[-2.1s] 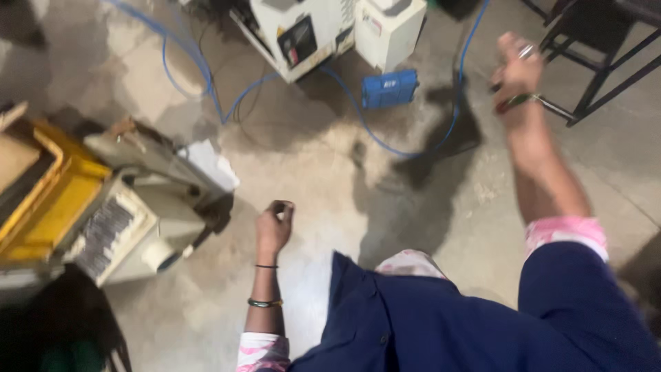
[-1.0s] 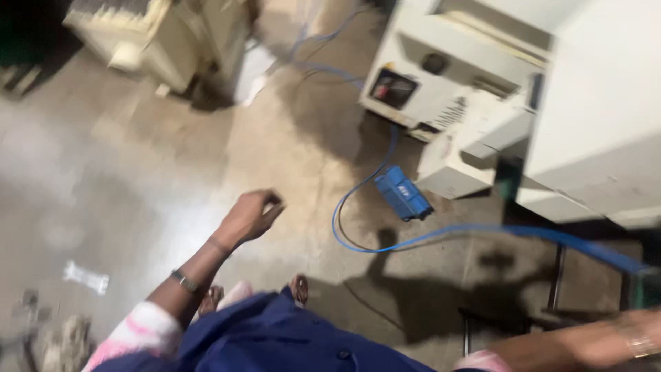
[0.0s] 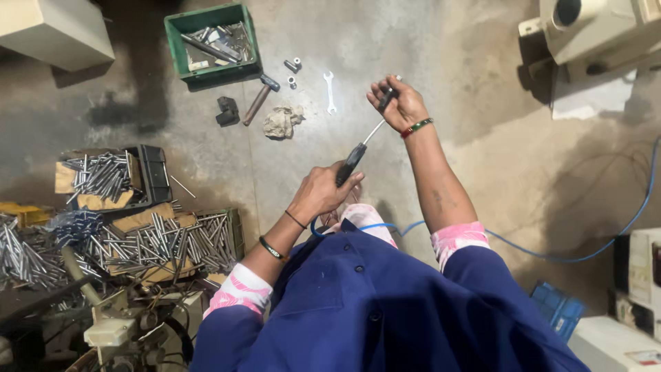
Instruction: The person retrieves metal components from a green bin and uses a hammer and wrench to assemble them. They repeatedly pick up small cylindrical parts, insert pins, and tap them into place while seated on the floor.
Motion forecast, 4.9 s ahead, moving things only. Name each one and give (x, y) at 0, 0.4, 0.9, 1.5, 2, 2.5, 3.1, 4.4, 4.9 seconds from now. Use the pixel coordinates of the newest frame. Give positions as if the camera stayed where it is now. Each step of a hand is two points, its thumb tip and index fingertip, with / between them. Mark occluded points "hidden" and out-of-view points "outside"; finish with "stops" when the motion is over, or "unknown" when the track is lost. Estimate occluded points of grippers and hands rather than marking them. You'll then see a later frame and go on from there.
black air blow gun with blue trigger: (351, 163) (332, 119) (306, 60) (308, 89) (304, 92) (297, 77) (301, 89) (263, 124) (259, 127)
blue air hose: (398, 229) (393, 201) (353, 183) (343, 132) (401, 168) (229, 124) (226, 143) (210, 170) (263, 140)
dark cylindrical tool holder: (387, 98) (364, 55) (364, 50) (355, 89) (339, 86) (327, 67) (330, 83) (286, 91) hidden
left hand: (362, 175)/(348, 171) (338, 128)/(331, 111) (303, 69)/(307, 60) (307, 93)/(309, 88) (306, 92)/(304, 95) (300, 82)/(296, 80) (303, 91)/(295, 97) (267, 128)/(264, 126) (251, 115)/(247, 110)
right hand: (391, 70)/(387, 75) (354, 36)/(355, 45) (361, 51)/(359, 46) (361, 94)/(353, 92) (336, 85)/(334, 83) (321, 66)/(320, 57) (325, 84)/(324, 80) (277, 92)/(284, 93) (273, 65)/(273, 64)

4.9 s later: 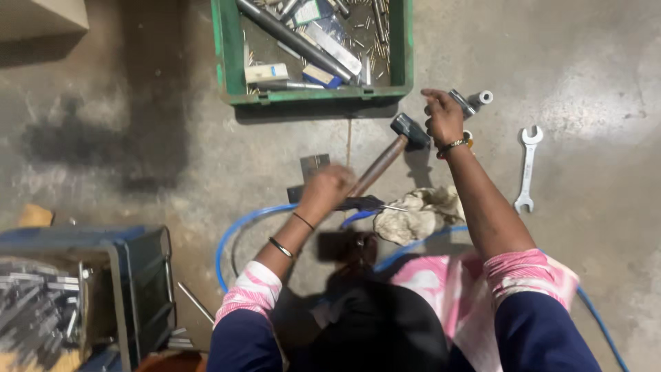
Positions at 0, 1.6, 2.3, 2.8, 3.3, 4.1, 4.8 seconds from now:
dark cylindrical tool holder: hidden (457, 116) (430, 116) (431, 123) (456, 111) (452, 108) (422, 148)
clear plastic tube case: hidden (371, 123) (386, 109) (403, 94) (414, 83) (405, 85) (405, 110)
left hand: (352, 181)/(345, 169) (308, 57)/(304, 65) (371, 113)/(370, 116) (386, 71)/(390, 72) (388, 77)/(396, 73) (372, 85)/(382, 78) (340, 137)/(347, 125)
right hand: (425, 93)/(421, 87) (434, 111)/(446, 97) (411, 106)/(416, 98) (405, 113)/(414, 93) (434, 100)/(442, 81) (429, 95)/(437, 75) (423, 100)/(422, 91)

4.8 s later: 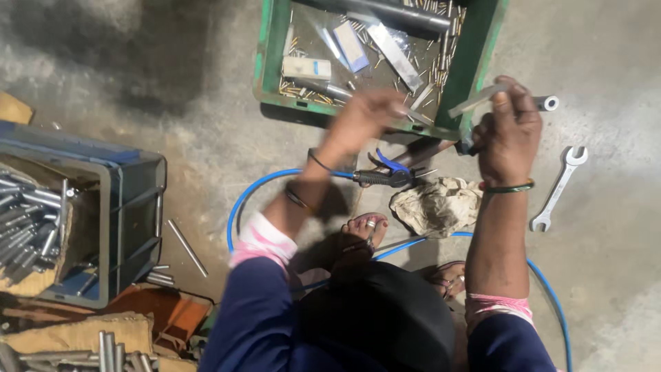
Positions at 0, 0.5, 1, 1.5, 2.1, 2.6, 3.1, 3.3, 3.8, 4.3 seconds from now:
dark cylindrical tool holder: (477, 146) (505, 150) (496, 145) (495, 144) (453, 144) (456, 146) (475, 153) (463, 153) (456, 148) (480, 161)
thick dark steel rod: (387, 11) (387, 11) (387, 11) (387, 11) (387, 11) (374, 8) (372, 38) stops
white box with light blue stripe: (307, 68) (315, 47) (326, 29) (403, 84) stops
clear plastic tube case: (477, 99) (515, 115) (504, 113) (500, 115) hidden hidden hidden hidden hidden hidden
small translucent plastic tube: hidden hidden hidden hidden (393, 45) hidden hidden hidden (380, 42) outside
left hand: (386, 108)/(396, 96) (293, 39)/(296, 34) (321, 52)/(317, 14) unknown
right hand: (500, 93)/(499, 82) (539, 105)/(532, 98) (530, 102)/(519, 96) (526, 102)/(516, 97) (476, 98)/(466, 101) (477, 96)/(469, 102) (505, 105)/(498, 111) (487, 106)/(481, 112) (481, 100)/(474, 105) (515, 115)/(508, 121)

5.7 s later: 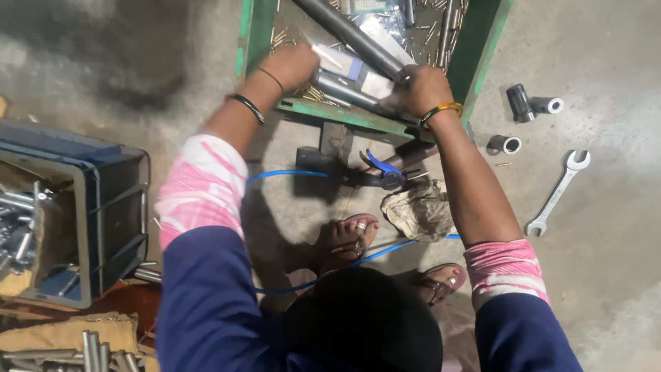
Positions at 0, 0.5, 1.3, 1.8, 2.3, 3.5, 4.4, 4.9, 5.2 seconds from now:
dark cylindrical tool holder: hidden hidden hidden hidden hidden (512, 171) (575, 211) (631, 336) (645, 350)
thick dark steel rod: (351, 34) (368, 45) outside (377, 8) stops
slim shiny steel rod: (349, 93) (334, 77) (304, 44) (297, 30) stops
small metal drill pin: hidden hidden hidden hidden hidden hidden (550, 187) (614, 306) (628, 318)
right hand: (381, 99)/(396, 74) (379, 100)/(406, 53) (435, 12)/outside (452, 31)/(467, 10) (493, 52)/(505, 39) (544, 155)/(538, 157) (567, 200)/(567, 188) (631, 328)/(634, 311) (639, 335)/(647, 323)

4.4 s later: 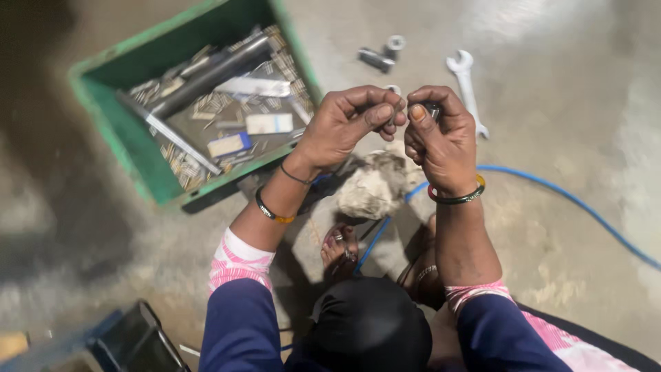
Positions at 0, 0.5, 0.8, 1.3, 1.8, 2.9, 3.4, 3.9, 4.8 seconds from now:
dark cylindrical tool holder: (432, 111) (554, 172) (570, 176) (569, 178) (597, 191) hidden hidden hidden (444, 118)
small metal drill pin: (401, 107) (521, 158) (538, 160) (536, 158) (524, 159) (537, 158) (514, 157) hidden hidden
left hand: (386, 110)/(399, 104) (516, 147)/(528, 155) (530, 149)/(537, 158) (521, 161)/(535, 153) (507, 163)/(518, 155) (525, 154)/(543, 149) (499, 161)/(510, 149) (464, 141)/(475, 147) (289, 72)/(295, 68)
right hand: (416, 108)/(415, 99) (545, 166)/(541, 150) (551, 168)/(554, 153) (545, 165)/(550, 159) (639, 166)/(606, 170) (561, 151)/(550, 149) (562, 150)/(548, 147) (482, 146)/(475, 136) (448, 91)/(443, 99)

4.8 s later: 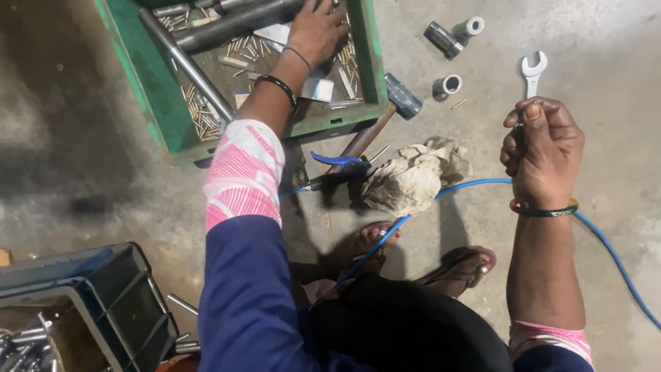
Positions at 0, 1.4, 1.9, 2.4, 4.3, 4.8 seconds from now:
thick dark steel rod: (238, 23) (234, 54) (243, 49) stops
left hand: (337, 31)/(345, 27) (307, 72)/(308, 60) unknown
right hand: (537, 103)/(524, 110) (503, 68)/(494, 75) (492, 64)/(481, 73) (479, 66)/(470, 71) (490, 60)/(486, 66) (487, 63)/(483, 68)

